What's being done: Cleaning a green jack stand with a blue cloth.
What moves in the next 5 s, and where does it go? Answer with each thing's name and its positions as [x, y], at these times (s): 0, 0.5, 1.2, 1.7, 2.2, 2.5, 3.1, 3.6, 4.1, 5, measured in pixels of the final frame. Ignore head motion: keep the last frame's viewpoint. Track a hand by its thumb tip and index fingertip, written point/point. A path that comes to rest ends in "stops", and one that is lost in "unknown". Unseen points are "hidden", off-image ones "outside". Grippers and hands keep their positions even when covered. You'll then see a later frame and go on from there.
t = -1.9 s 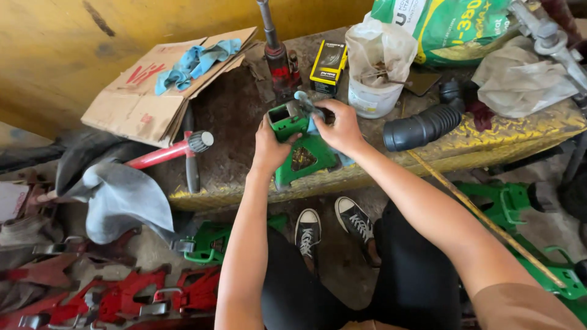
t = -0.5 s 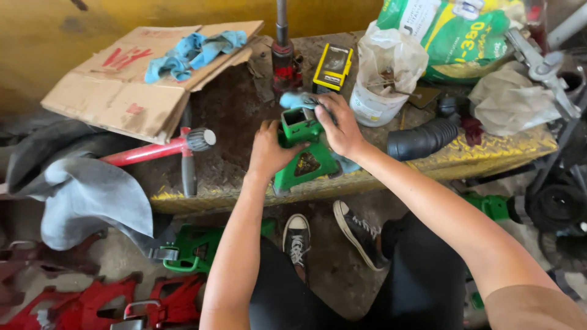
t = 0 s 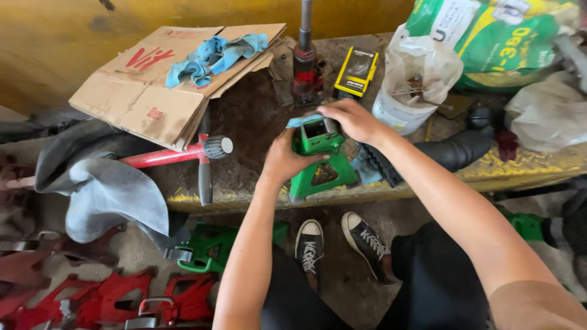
green jack stand: [320, 160] [323, 159] [337, 164] [337, 164] [329, 158] [326, 157] [332, 158] [326, 156] [321, 149] [326, 141]
small blue cloth: [304, 120] [327, 117] [322, 129] [310, 142] [290, 122] [295, 127] [293, 130] [289, 118] [287, 114] [282, 110]
left hand: [326, 157]/[306, 125] [324, 162]/[302, 128] [308, 138]/[306, 129] [320, 152]/[318, 139] [295, 127]/[295, 132] [298, 131]/[298, 130] [302, 136]/[300, 136] [296, 125]/[294, 125] [293, 121]/[296, 123] [281, 109]/[278, 108]
right hand: [323, 113]/[313, 122] [341, 99]/[325, 115] [338, 132]/[337, 119] [327, 133]/[327, 125] [339, 118]/[337, 111] [346, 115]/[326, 123] [334, 137]/[330, 109] [314, 144]/[334, 111] [318, 159]/[328, 123] [331, 149]/[324, 129]

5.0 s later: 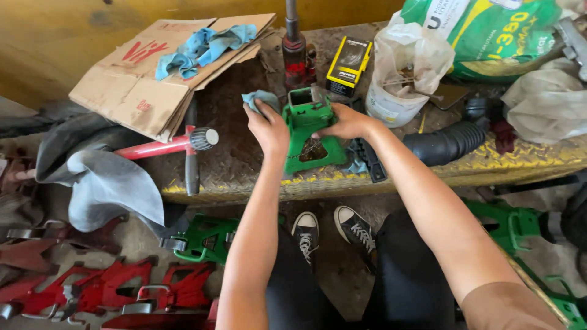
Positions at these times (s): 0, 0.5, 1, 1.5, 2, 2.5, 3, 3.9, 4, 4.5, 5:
green jack stand: [311, 131] [311, 126] [315, 127] [304, 121] [308, 126] [310, 124] [307, 126] [295, 132] stops
small blue cloth: [260, 100] [273, 96] [292, 117] [323, 133] [338, 112] [318, 125] [318, 134] [289, 137] [288, 138] [287, 141] [294, 148]
left hand: [259, 98]/[256, 98] [280, 98]/[284, 104] [301, 117]/[289, 109] [305, 142]/[310, 122] [321, 130]/[324, 106] [299, 137]/[303, 111] [304, 151]/[308, 127] [275, 140]/[281, 126] [274, 140]/[281, 128] [274, 142]/[278, 130] [281, 147]/[285, 137]
right hand: [315, 138]/[309, 119] [314, 136]/[308, 110] [315, 136]/[310, 109] [317, 131]/[312, 105] [322, 135]/[314, 117] [316, 137]/[313, 108] [322, 135]/[317, 105] [317, 131]/[313, 133] [308, 138]/[299, 140] [278, 157]/[272, 153] [321, 172]/[331, 184]

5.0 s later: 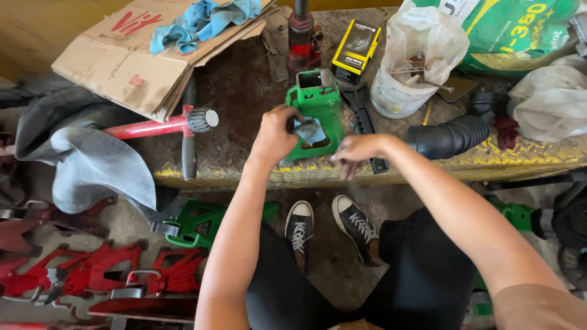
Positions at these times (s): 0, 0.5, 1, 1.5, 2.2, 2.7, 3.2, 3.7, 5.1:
small blue cloth: [309, 130] [337, 127] [332, 123] [336, 150] [306, 159] [357, 141] [318, 127] [281, 162] [303, 109]
left hand: [296, 129]/[300, 118] [318, 140]/[328, 121] [320, 138]/[321, 121] [294, 119]/[287, 111] [297, 133]/[285, 115] [299, 135]/[285, 122] [299, 138]/[282, 128] [286, 126]/[281, 130] [308, 120]/[310, 91]
right hand: [332, 158]/[342, 170] [346, 110]/[349, 117] [323, 131]/[338, 117] [336, 154]/[338, 147] [309, 163]/[308, 154] [357, 144]/[357, 133] [320, 136]/[322, 124] [286, 169]/[283, 159] [320, 110]/[310, 108]

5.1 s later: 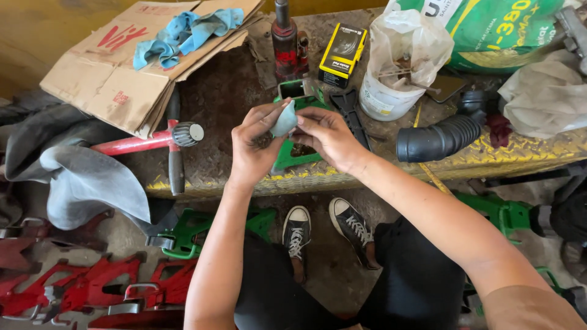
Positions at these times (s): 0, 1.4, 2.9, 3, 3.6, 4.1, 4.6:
small blue cloth: [284, 120] [263, 106] [276, 132] [273, 134] [277, 175] [272, 140] [278, 124]
left hand: [290, 131]/[288, 102] [262, 116]/[259, 86] [274, 133]/[269, 136] [267, 143]/[264, 141] [271, 173]/[268, 171] [271, 138]/[268, 137] [274, 112]/[273, 109]
right hand: [303, 119]/[293, 117] [307, 115]/[311, 81] [274, 75]/[278, 77] [273, 75]/[277, 75] [273, 73]/[276, 73] [272, 79]/[276, 77] [277, 76]/[281, 73]

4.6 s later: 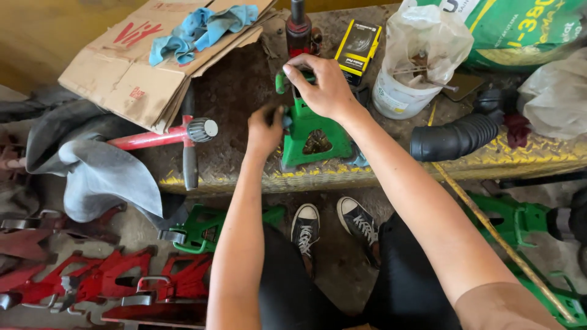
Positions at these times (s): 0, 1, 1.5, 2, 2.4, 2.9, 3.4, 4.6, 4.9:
green jack stand: [313, 126] [311, 129] [307, 129] [307, 128] [311, 128] [312, 128] [308, 129] [299, 135] [299, 137]
small blue cloth: [285, 120] [275, 115] [271, 124] [270, 122] [278, 121] [279, 122] [302, 140] [341, 155] [321, 153]
left hand: [281, 108]/[280, 105] [281, 117]/[275, 103] [269, 128]/[265, 122] [268, 126]/[268, 115] [281, 125]/[277, 114] [285, 126]/[279, 113] [305, 139]/[290, 133] [330, 162]/[339, 145] [323, 172]/[323, 164]
right hand: [285, 71]/[289, 68] [281, 76]/[284, 71] [281, 75]/[284, 72] [280, 74]/[284, 71] [281, 73]/[285, 71] [283, 73]/[286, 68] [275, 77]/[279, 74] [276, 79]/[278, 73] [275, 84]/[277, 77]

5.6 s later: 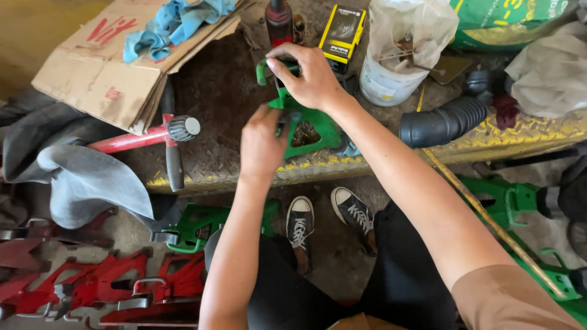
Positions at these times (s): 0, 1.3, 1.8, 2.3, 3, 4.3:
green jack stand: [304, 118] [307, 114] [298, 121] [298, 121] [295, 115] [291, 114]
small blue cloth: [288, 120] [292, 88] [289, 71] [303, 74] [314, 75] [298, 66]
left hand: [287, 122]/[283, 116] [292, 89]/[282, 88] [277, 71]/[283, 61] [302, 89]/[293, 65] [304, 103]/[283, 75] [286, 93]/[248, 50]
right hand: [268, 63]/[271, 57] [300, 45]/[292, 74] [301, 76]/[294, 52] [303, 92]/[302, 60] [323, 77]/[315, 66] [303, 83]/[292, 74]

